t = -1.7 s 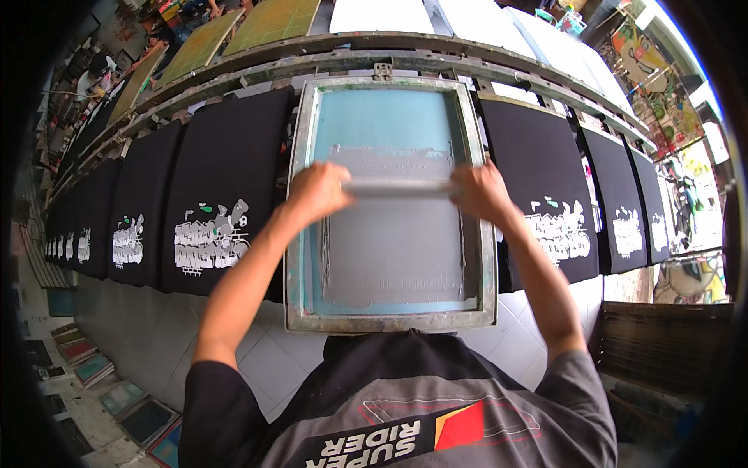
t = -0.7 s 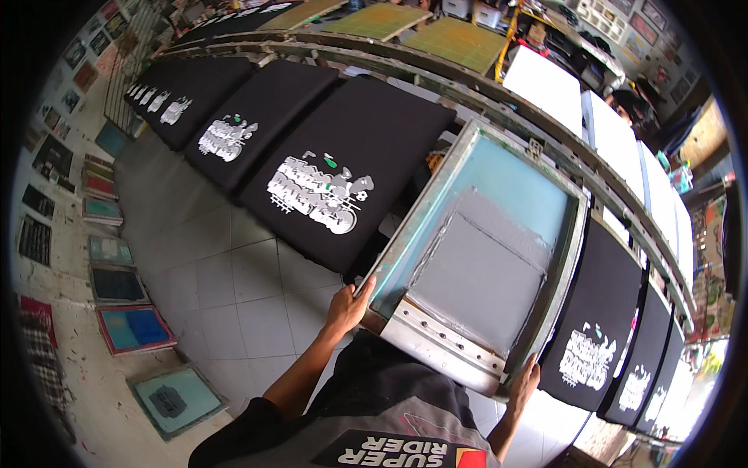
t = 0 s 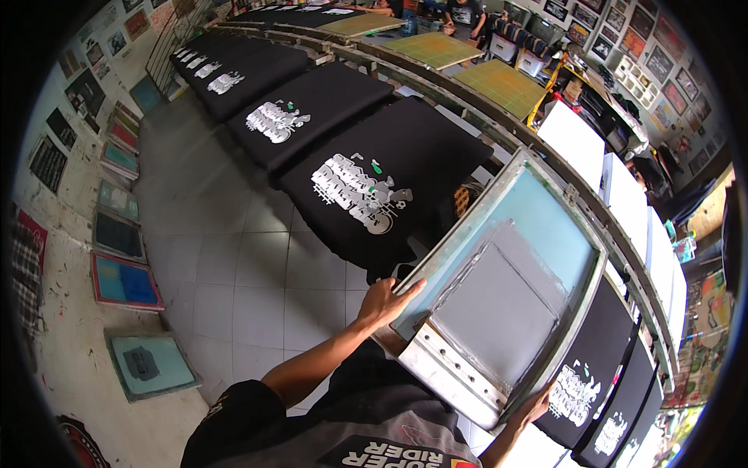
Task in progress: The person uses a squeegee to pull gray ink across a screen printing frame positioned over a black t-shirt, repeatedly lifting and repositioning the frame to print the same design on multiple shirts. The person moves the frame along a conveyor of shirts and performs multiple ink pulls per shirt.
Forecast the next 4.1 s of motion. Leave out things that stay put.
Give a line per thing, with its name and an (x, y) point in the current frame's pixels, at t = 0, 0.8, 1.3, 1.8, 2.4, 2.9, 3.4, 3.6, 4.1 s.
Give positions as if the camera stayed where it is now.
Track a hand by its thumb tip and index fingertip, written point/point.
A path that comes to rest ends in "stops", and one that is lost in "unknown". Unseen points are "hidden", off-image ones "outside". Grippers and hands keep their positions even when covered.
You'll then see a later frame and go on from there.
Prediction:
metal screen printing frame with blue mesh: (510, 281) (355, 215) (240, 168) (226, 126) (204, 123) (244, 105) (272, 110) (293, 121) (327, 237)
aluminum-handled squeegee: (453, 374) (333, 333) (209, 266) (203, 206) (194, 200) (205, 158) (217, 151) (225, 166) (242, 281)
left hand: (425, 282)/(396, 300) (246, 271)/(249, 289) (146, 217)/(151, 229) (143, 185)/(147, 201) (134, 203)/(138, 222) (170, 138)/(173, 152) (210, 113)/(212, 129) (232, 116)/(226, 132) (270, 182)/(267, 198)
right hand: (556, 380)/(538, 386) (463, 290)/(460, 297) (294, 192)/(310, 216) (260, 136)/(279, 151) (234, 125)/(251, 139) (256, 115)/(273, 128) (279, 150)/(286, 162) (292, 197)/(297, 209) (291, 409)/(311, 424)

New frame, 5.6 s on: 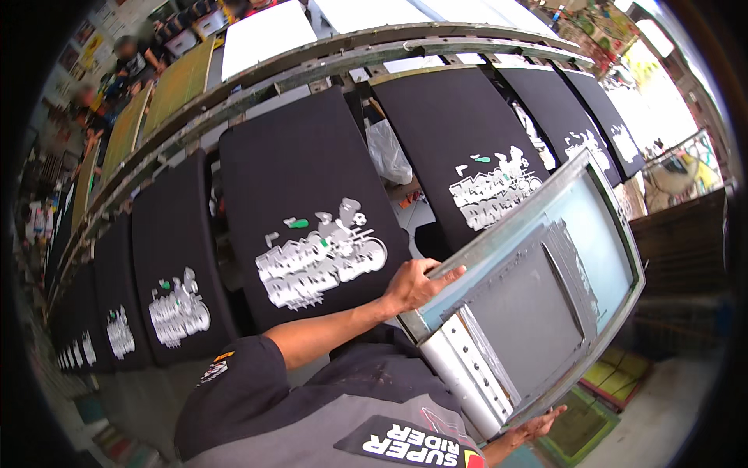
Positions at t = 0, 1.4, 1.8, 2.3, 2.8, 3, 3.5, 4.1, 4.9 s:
metal screen printing frame with blue mesh: (535, 290) (471, 157) (473, 163) (467, 167) (487, 153) stops
aluminum-handled squeegee: (470, 372) (528, 251) (530, 253) (533, 247) (531, 232) (529, 223) (524, 201) (506, 186) (523, 220)
left hand: (464, 272)/(447, 279) (427, 251)/(420, 276) (431, 250)/(426, 278) (427, 261)/(402, 262) (517, 258)/(496, 227) (499, 250)/(496, 228) (487, 226)/(490, 202) (467, 207)/(473, 187) (482, 246)/(491, 220)
right hand: (565, 408)/(552, 403) (571, 166)/(565, 186) (565, 174)/(560, 184) (563, 245)/(560, 212) (561, 229)/(553, 214) (560, 213)/(557, 200) (555, 192)/(553, 182) (537, 180)/(534, 173) (555, 212)/(549, 196)

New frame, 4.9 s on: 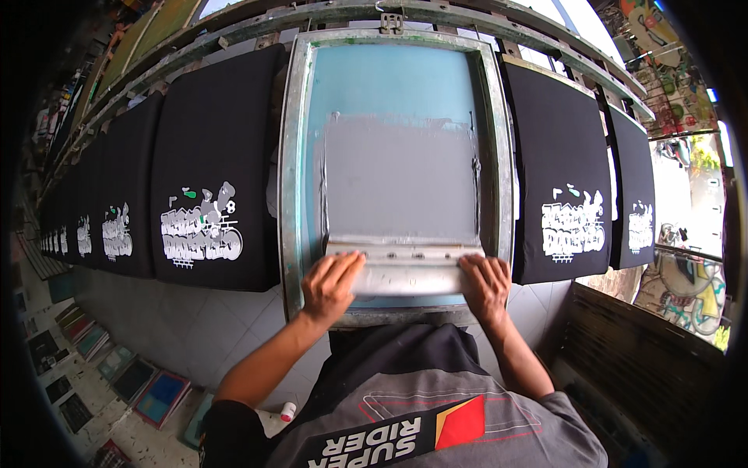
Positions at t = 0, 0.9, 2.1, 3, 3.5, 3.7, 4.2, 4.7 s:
metal screen printing frame with blue mesh: (397, 170) (397, 170) (397, 170) (397, 170) (395, 175) (396, 173) (494, 206) (569, 245)
aluminum-handled squeegee: (406, 269) (406, 256) (408, 167) (398, 312) (403, 305) (405, 311) (480, 342) (542, 347)
left hand: (340, 276)/(360, 255) (344, 265)/(356, 245) (350, 172)/(360, 156) (357, 329)/(329, 286) (267, 273)/(275, 304) (285, 249)/(290, 275) (393, 293)/(380, 303) (498, 311)/(478, 325)
right hand: (464, 275)/(463, 256) (462, 264)/(462, 250) (467, 174)/(465, 160) (460, 328)/(470, 292) (519, 254)/(519, 251) (535, 232)/(527, 256) (585, 287)/(572, 289) (609, 314)/(596, 318)

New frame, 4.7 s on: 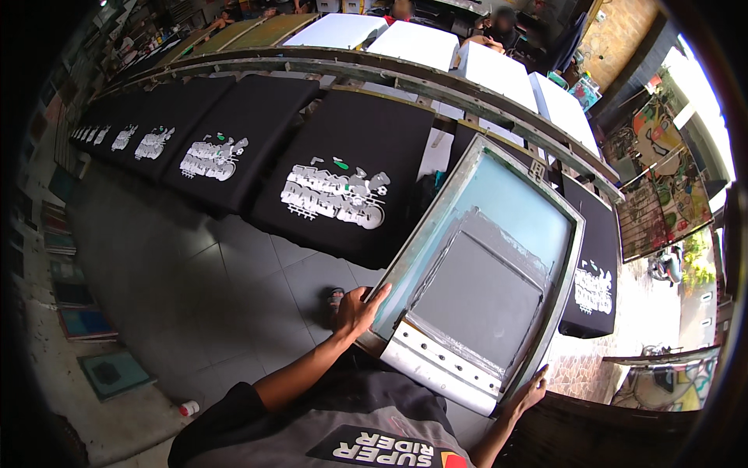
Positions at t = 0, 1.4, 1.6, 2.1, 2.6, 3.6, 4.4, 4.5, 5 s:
metal screen printing frame with blue mesh: (489, 267) (489, 224) (486, 226) (479, 224) (495, 222) stops
aluminum-handled squeegee: (444, 365) (493, 307) (490, 309) (487, 304) (490, 298) (508, 199) (489, 304) (487, 311) (503, 222)
left hand: (390, 286)/(374, 308) (412, 252)/(398, 273) (409, 252)/(392, 277) (396, 250)/(388, 257) (477, 297)/(480, 273) (482, 193)/(482, 180) (455, 292)/(465, 279) (454, 297)/(464, 288) (469, 212)/(479, 201)
right hand: (547, 367)/(532, 376) (566, 287)/(555, 299) (560, 290)/(552, 298) (529, 303)/(545, 284) (523, 320)/(522, 297) (537, 216)/(539, 207) (529, 318)/(529, 301) (527, 324)/(526, 308) (532, 237)/(535, 229)

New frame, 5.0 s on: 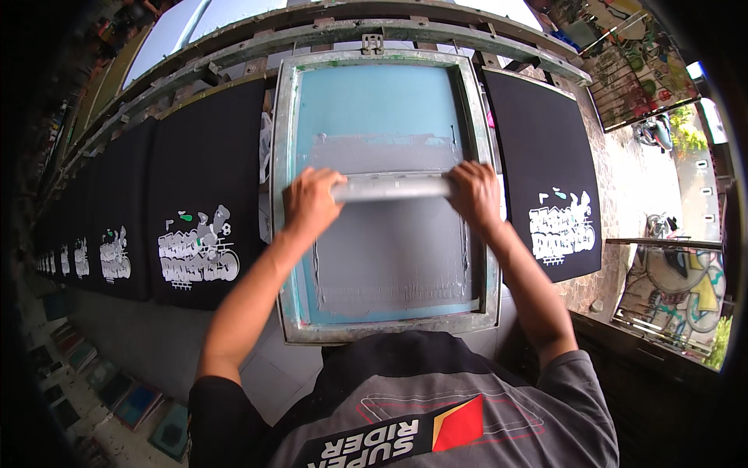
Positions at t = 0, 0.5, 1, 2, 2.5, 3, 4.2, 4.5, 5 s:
metal screen printing frame with blue mesh: (383, 191) (383, 191) (383, 191) (383, 191) (383, 191) (388, 189) (547, 207) (541, 197) (544, 187)
aluminum-handled squeegee: (394, 187) (393, 213) (397, 305) (399, 198) (397, 315) (398, 309) (549, 315) (555, 296) (560, 288)
left hand: (336, 200)/(342, 180) (338, 227)/(342, 209) (335, 315)/(346, 294) (345, 217)/(339, 198) (366, 343)/(354, 310) (276, 293)/(284, 321) (497, 290)/(488, 307) (497, 275)/(480, 291) (500, 261)/(485, 282)
right hand: (447, 189)/(448, 177) (449, 215)/(449, 206) (456, 309)/(451, 288) (463, 213)/(463, 197) (447, 338)/(436, 307) (495, 272)/(503, 275) (615, 268)/(605, 278) (617, 245)/(605, 258) (618, 239)/(606, 251)

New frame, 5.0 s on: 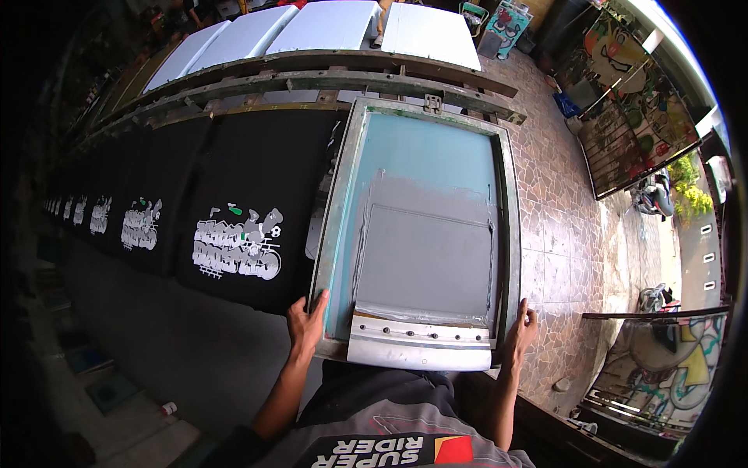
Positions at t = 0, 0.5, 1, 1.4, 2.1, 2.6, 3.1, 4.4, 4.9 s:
aluminum-handled squeegee: (420, 343) (419, 340) (414, 337) (423, 320) (440, 244) (450, 221) (423, 262) (441, 219) (433, 249)
left hand: (327, 290)/(319, 310) (330, 290)/(323, 307) (337, 309)/(322, 301) (390, 331)/(390, 300) (399, 251)/(401, 231) (411, 204)/(417, 195) (393, 205)/(412, 211) (397, 229)/(392, 210) (386, 252)/(394, 233)
right hand: (528, 298)/(516, 313) (517, 297)/(512, 305) (458, 365)/(461, 337) (470, 335)/(470, 320) (490, 249)/(487, 244) (486, 249)/(489, 243) (438, 312)/(449, 303) (487, 224)/(483, 214) (480, 259)/(478, 252)

